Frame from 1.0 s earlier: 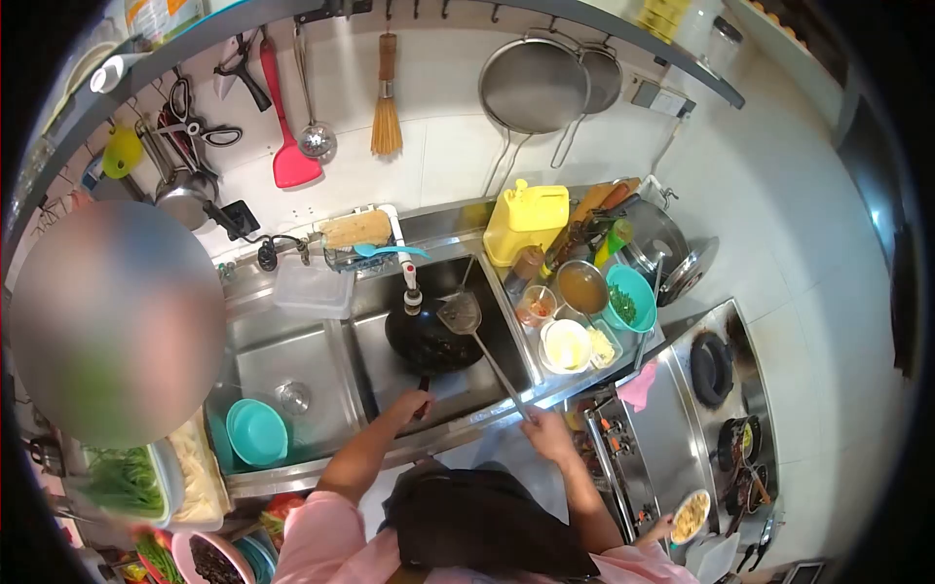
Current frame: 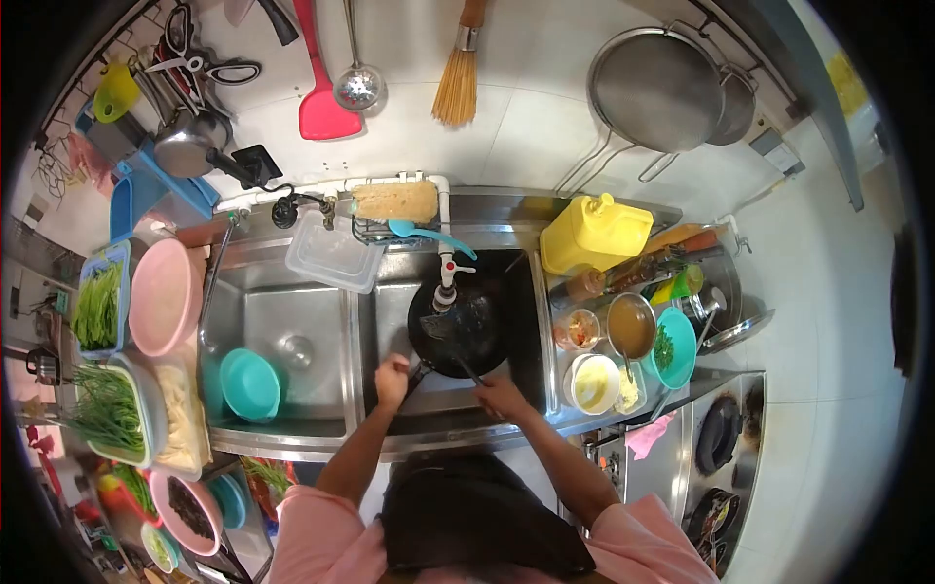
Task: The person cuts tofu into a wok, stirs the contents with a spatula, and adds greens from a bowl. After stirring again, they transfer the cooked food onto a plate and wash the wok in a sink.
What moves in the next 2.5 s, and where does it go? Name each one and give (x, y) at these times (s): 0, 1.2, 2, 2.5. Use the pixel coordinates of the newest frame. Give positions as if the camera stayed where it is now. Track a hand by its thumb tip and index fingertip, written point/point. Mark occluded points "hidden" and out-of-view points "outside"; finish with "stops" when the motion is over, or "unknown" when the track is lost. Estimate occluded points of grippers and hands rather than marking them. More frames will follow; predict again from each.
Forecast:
teal plastic basin: (250, 385) (267, 368) (329, 353) (336, 335)
left hand: (403, 361)/(407, 359) (282, 392)/(283, 399) (338, 396)/(336, 391) (341, 384)/(335, 381)
right hand: (477, 392)/(481, 400) (477, 400)/(480, 397) (485, 400)/(489, 407) (496, 396)/(497, 403)

